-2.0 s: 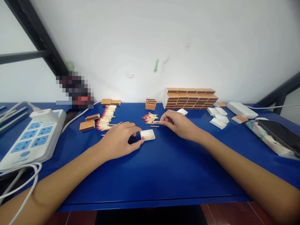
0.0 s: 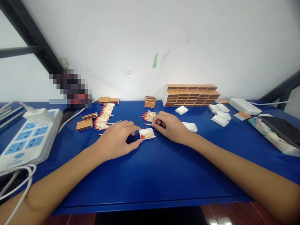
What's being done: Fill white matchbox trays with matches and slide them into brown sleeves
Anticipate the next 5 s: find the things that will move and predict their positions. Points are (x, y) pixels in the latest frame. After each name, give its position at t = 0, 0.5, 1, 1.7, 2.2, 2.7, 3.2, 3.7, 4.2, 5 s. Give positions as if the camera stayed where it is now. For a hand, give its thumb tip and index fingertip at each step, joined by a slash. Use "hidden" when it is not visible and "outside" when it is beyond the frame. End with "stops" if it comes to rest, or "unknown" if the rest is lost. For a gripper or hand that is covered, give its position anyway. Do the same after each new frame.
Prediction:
right hand: (154, 124)/(155, 125) (154, 123)/(155, 125) (152, 129)/(152, 131) (155, 123)/(155, 124) (155, 125)/(157, 127) (156, 121)/(157, 123) (155, 121)/(152, 121) (155, 122)/(157, 124) (154, 122)/(149, 120) (154, 122)/(150, 121)

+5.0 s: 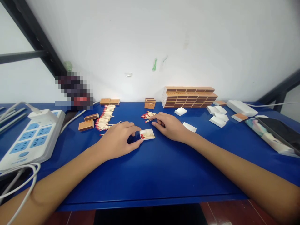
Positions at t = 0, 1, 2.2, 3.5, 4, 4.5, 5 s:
right hand: (154, 123)/(150, 122) (150, 132)/(147, 133) (160, 121)/(163, 124) (160, 130)/(162, 133) (158, 128)/(160, 131) (155, 125)/(156, 125) (153, 123)/(154, 124)

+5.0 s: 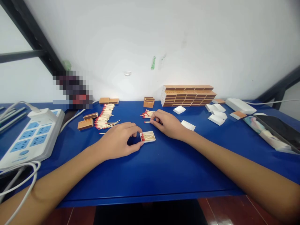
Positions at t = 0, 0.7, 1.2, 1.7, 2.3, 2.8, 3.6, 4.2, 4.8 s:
white matchbox tray: (148, 137) (144, 133) stops
left hand: (141, 142)/(142, 136) (139, 138)/(139, 133) (138, 135)/(138, 131) (139, 138)/(140, 133) stops
right hand: (152, 121)/(153, 122) (151, 118)/(153, 117) (152, 120)/(155, 122) (152, 120)/(152, 120) (150, 120)/(153, 122) (147, 127)/(150, 129) (155, 119)/(157, 120) (152, 119)/(155, 121) (149, 124)/(152, 126)

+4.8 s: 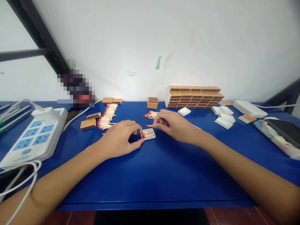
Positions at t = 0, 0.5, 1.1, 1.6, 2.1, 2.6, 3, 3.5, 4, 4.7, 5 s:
right hand: (153, 125)/(156, 127) (160, 119)/(161, 120) (158, 120)/(161, 122) (155, 120)/(157, 122) (156, 120)/(157, 122) (157, 120)/(159, 122) (153, 126)/(153, 129) (155, 120)/(156, 122) (156, 118)/(159, 120) (150, 129)/(152, 132) (153, 128)/(153, 131)

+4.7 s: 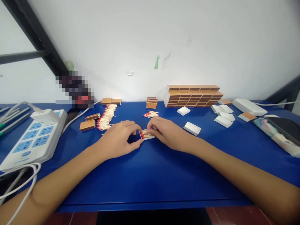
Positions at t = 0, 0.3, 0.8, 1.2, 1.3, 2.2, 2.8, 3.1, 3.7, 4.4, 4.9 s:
white matchbox tray: (146, 134) (147, 134) (147, 134) (147, 134) (147, 134) (146, 134) (146, 134) (147, 134) (147, 134) (143, 128) (146, 127)
brown matchbox sleeve: (151, 105) (151, 105) (151, 105) (151, 105) (151, 105) (151, 105) (151, 105) (151, 105) (151, 105) (160, 105) (159, 125)
left hand: (141, 139)/(141, 134) (141, 139)/(141, 134) (141, 139)/(141, 134) (141, 139)/(141, 134) (141, 139)/(141, 134) (141, 139)/(141, 134) (141, 139)/(141, 134) (141, 139)/(141, 134) (144, 140)/(142, 133) (139, 133)/(138, 129) (141, 133)/(141, 127)
right hand: (149, 129)/(151, 132) (152, 128)/(153, 130) (153, 128)/(157, 130) (151, 131)/(155, 133) (151, 130)/(155, 133) (150, 132)/(152, 134) (151, 130)/(153, 136) (151, 129)/(155, 136) (185, 102)/(187, 105) (160, 107)/(162, 109) (159, 120)/(158, 124)

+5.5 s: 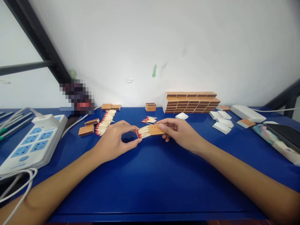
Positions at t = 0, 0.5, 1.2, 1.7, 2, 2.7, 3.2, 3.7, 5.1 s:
white matchbox tray: (143, 132) (145, 134) (146, 133) (145, 141) (146, 136) (141, 136) (140, 135) (142, 136) hidden
brown matchbox sleeve: (156, 129) (158, 131) (158, 130) (157, 136) (157, 133) (151, 135) (151, 134) (152, 134) (150, 139)
left hand: (140, 139)/(140, 132) (142, 141)/(142, 134) (142, 140)/(149, 133) (147, 152)/(150, 129) (150, 143)/(150, 135) (146, 135)/(147, 132) (145, 135)/(146, 130) (144, 133)/(147, 130) (146, 135)/(151, 127)
right hand: (158, 125)/(155, 127) (158, 125)/(156, 128) (158, 123)/(154, 129) (159, 125)/(147, 132) (159, 122)/(150, 130) (153, 129)/(146, 129) (153, 129)/(146, 128) (153, 128)/(147, 128) (154, 133)/(146, 125)

